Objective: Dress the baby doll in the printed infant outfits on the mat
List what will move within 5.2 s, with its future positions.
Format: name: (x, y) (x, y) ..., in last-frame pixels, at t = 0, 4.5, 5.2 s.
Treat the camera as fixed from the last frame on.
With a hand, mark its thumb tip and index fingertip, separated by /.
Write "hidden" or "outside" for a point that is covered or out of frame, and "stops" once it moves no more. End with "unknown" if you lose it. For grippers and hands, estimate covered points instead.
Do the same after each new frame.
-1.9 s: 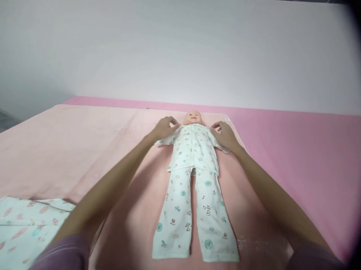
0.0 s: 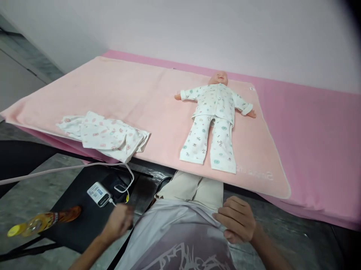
left hand: (133, 216)/(134, 215) (149, 216)/(152, 216) (217, 94)/(213, 99)
right hand: (221, 230)/(210, 219) (216, 204)/(204, 207) (217, 97)/(220, 98)

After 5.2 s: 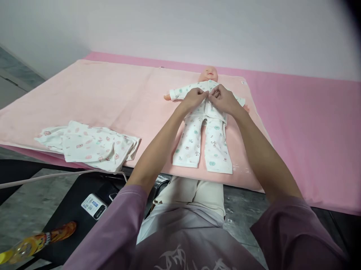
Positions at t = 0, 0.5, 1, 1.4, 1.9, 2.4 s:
left hand: (208, 92)/(205, 97) (207, 98)/(207, 102) (205, 95)/(208, 110) (212, 97)/(212, 100) (207, 96)/(208, 96) (211, 93)/(210, 97)
right hand: (208, 95)/(212, 96) (210, 103)/(212, 102) unknown

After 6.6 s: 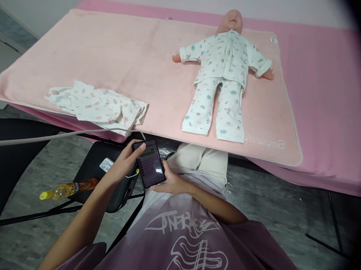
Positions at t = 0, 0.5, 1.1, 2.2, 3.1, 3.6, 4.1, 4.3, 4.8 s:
black smartphone: (151, 164) (151, 163) (151, 164) (152, 164) (153, 165) (153, 166) (154, 167) (156, 166) (158, 166)
left hand: (146, 145)/(147, 145) (147, 145)/(147, 145) (148, 145)/(148, 146) (148, 146)/(148, 147) (149, 147)/(149, 147) (150, 148)/(151, 148) (149, 152)/(151, 148) (144, 159)/(154, 152) (148, 162)/(157, 155)
right hand: (151, 192)/(154, 163) (151, 191)/(154, 163) (152, 189)/(155, 163) (152, 189)/(155, 165) (153, 189)/(156, 166) (153, 189)/(156, 167) (153, 189)/(157, 167) (154, 191)/(158, 165) (158, 187)/(160, 161)

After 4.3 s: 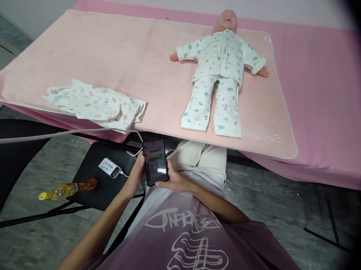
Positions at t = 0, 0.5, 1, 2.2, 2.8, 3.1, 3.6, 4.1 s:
black smartphone: (156, 163) (158, 163) (161, 165) (166, 164) stops
left hand: (144, 155)/(153, 149) (148, 159)/(157, 152) (151, 159)/(161, 154) (152, 159)/(165, 152) (158, 165)/(165, 154) (163, 167)/(165, 154) (159, 165)/(165, 154) (162, 168)/(165, 154)
right hand: (155, 187)/(158, 162) (158, 183)/(160, 158) (170, 172)/(172, 153) (170, 175)/(174, 152) (173, 167)/(175, 153) (175, 167)/(175, 153) (175, 167)/(174, 152) (175, 172)/(174, 152)

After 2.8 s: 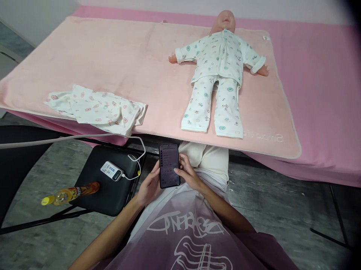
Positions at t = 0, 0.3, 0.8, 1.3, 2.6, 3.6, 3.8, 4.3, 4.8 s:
left hand: (160, 168)/(166, 156) (164, 169)/(166, 157) (160, 168)/(166, 156) (164, 171)/(166, 156) (164, 160)/(169, 156) (158, 159)/(170, 156) stops
right hand: (174, 169)/(176, 155) (176, 169)/(176, 155) (176, 170)/(176, 154) (176, 174)/(176, 153) (174, 178)/(176, 153) (175, 181)/(177, 152) (176, 178)/(176, 152) (171, 185)/(178, 150) (177, 166)/(177, 152)

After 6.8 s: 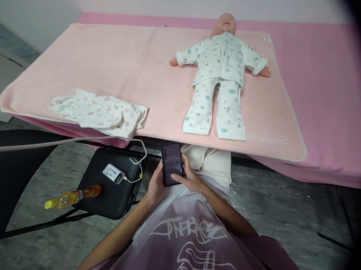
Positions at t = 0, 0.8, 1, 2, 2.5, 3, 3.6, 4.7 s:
black smartphone: (173, 164) (141, 187) hidden hidden (123, 165) (121, 152) hidden hidden
white baby shirt with green print: (221, 59) (221, 59) (221, 59) (221, 59) (221, 59) (221, 59) (219, 65) (218, 66)
left hand: (163, 162)/(172, 158) (138, 181)/(146, 174) unknown
right hand: (172, 177)/(179, 152) (181, 168)/(176, 160) (181, 166)/(175, 164) (182, 166)/(177, 168) (184, 166)/(178, 168) (247, 137)/(240, 138) (223, 39)/(226, 47) (224, 45)/(228, 49)

